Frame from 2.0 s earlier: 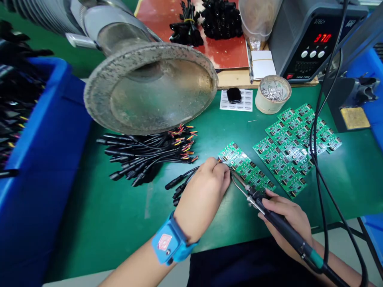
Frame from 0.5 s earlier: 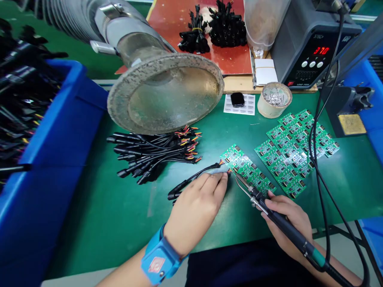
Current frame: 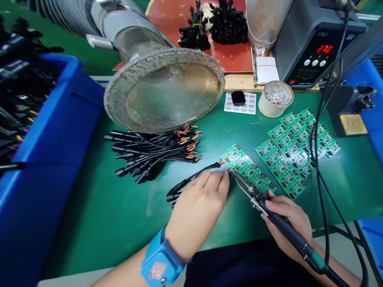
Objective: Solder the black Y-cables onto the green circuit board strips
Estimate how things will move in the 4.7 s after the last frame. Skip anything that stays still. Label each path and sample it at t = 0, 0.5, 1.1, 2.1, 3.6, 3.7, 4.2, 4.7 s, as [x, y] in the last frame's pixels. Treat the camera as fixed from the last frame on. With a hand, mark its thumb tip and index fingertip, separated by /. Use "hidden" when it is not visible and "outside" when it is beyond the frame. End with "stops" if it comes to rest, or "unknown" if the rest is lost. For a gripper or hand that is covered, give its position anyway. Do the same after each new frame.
soldering iron: [287, 230] [289, 229] [289, 226] [287, 217] [269, 204] [269, 207] [282, 213] [285, 235]
black Y-cable: hidden hidden hidden [159, 153] [228, 208] [227, 209] [212, 199] [221, 200]
left hand: [219, 186]/[227, 179] [219, 186]/[226, 179] [220, 188]/[230, 178] [171, 157]/[171, 144] [240, 207]/[244, 202] [240, 206]/[243, 204] [228, 194]/[229, 191] [234, 190]/[235, 182]
right hand: [266, 214]/[264, 207] [268, 215]/[267, 208] [268, 214]/[268, 207] [274, 214]/[275, 204] [245, 199]/[245, 181] [247, 199]/[242, 183] [264, 197]/[261, 199] [278, 234]/[276, 223]

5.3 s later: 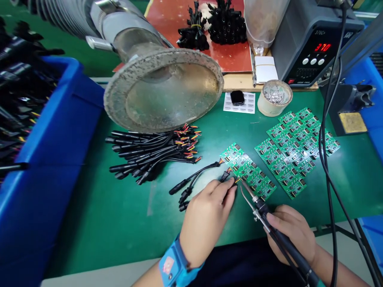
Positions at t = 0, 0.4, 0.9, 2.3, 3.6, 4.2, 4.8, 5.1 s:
soldering iron: [280, 234] [286, 237] [282, 233] [280, 233] [295, 229] stops
black Y-cable: [221, 199] [222, 199] [222, 198] [222, 197] [227, 194] stops
right hand: [271, 232]/[269, 217] [277, 231]/[274, 216] [272, 227]/[269, 215] [271, 226]/[266, 212] [275, 220]/[279, 220] [274, 224]/[275, 217] [270, 223]/[272, 216] [272, 219]/[276, 215]

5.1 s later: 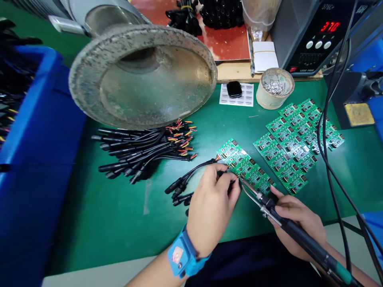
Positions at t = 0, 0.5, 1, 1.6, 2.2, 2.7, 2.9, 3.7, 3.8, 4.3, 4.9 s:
soldering iron: [293, 228] [294, 229] [292, 229] [292, 230] [295, 232] [284, 232] [286, 233] [286, 217] [287, 218] [289, 204] [285, 201]
black Y-cable: [225, 190] [223, 190] [219, 187] [218, 188] [218, 188] [218, 189] [218, 189] [209, 182] stops
black Y-cable: hidden hidden hidden hidden hidden hidden hidden [149, 148] [150, 150] [234, 219] [239, 210]
left hand: [236, 181]/[235, 179] [235, 185]/[237, 180] [236, 185]/[240, 181] [238, 183]/[241, 183] [237, 181]/[240, 183] [233, 184]/[238, 179] [232, 185]/[236, 180] [164, 153]/[165, 146] [154, 151]/[157, 145] [244, 206]/[244, 205] [251, 200]/[250, 189]
right hand: [271, 217]/[275, 214] [273, 221]/[276, 216] [270, 220]/[274, 217] [271, 221]/[275, 218] [273, 219]/[278, 218] [270, 227]/[268, 219] [271, 226]/[269, 219] [270, 212]/[272, 209] [271, 211]/[273, 208] [263, 191]/[266, 176] [254, 191]/[261, 174]

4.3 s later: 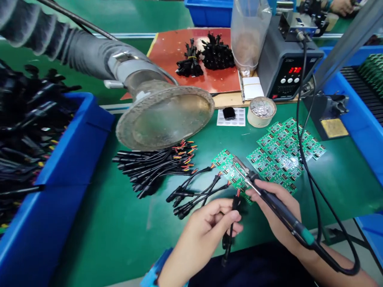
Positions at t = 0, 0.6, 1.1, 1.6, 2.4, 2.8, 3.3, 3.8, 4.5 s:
soldering iron: [276, 207] [273, 205] [275, 204] [272, 216] [284, 239] stops
black Y-cable: [231, 226] [235, 217] [238, 217] [225, 211] [222, 214] stops
left hand: [239, 213]/[240, 213] [246, 208]/[245, 199] [246, 203]/[254, 201] [240, 204]/[241, 216] [237, 202]/[237, 196] stops
right hand: [255, 198]/[256, 184] [247, 199]/[252, 183] [249, 199]/[253, 182] [254, 204]/[249, 202] [276, 237]/[271, 222] [276, 236]/[270, 222] [277, 236]/[269, 221] [275, 236]/[270, 222] [277, 235]/[270, 219]

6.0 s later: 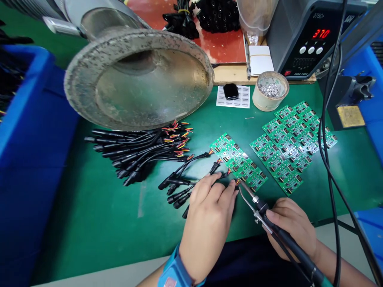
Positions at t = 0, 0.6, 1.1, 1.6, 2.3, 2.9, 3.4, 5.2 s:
soldering iron: [281, 234] [280, 231] [279, 230] [278, 231] [278, 231] [290, 226] [289, 224] [290, 218]
black Y-cable: [220, 204] [221, 203] [221, 202] [220, 204] [219, 203] [214, 201] [208, 200] [208, 200]
black Y-cable: hidden hidden hidden hidden hidden hidden [156, 160] [149, 165]
left hand: [235, 192]/[237, 183] [237, 191]/[236, 180] [236, 191]/[236, 180] [234, 192]/[236, 180] [236, 192]/[235, 180] [232, 193]/[233, 180] [172, 157]/[171, 153] [47, 131]/[62, 119]
right hand: [270, 229]/[267, 215] [270, 226]/[265, 213] [269, 227]/[265, 212] [267, 227]/[264, 213] [267, 227]/[263, 212] [277, 218]/[277, 209] [276, 216]/[277, 208] [275, 211]/[275, 203]

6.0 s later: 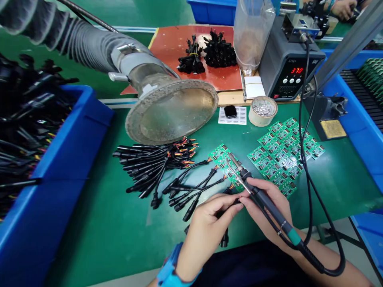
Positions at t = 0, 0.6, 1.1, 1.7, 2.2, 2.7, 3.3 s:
soldering iron: [269, 207] [280, 229] [279, 243] stops
left hand: [239, 206]/[244, 200] [234, 199]/[231, 192] [237, 203]/[238, 202] [237, 203]/[237, 200] [237, 203]/[237, 201] [238, 204]/[237, 200] [237, 205]/[238, 198]
right hand: [243, 200]/[247, 182] [270, 223]/[266, 215] [274, 239]/[270, 230] [273, 237]/[269, 228] [272, 238]/[267, 226] [271, 238]/[267, 226] [272, 235]/[266, 225]

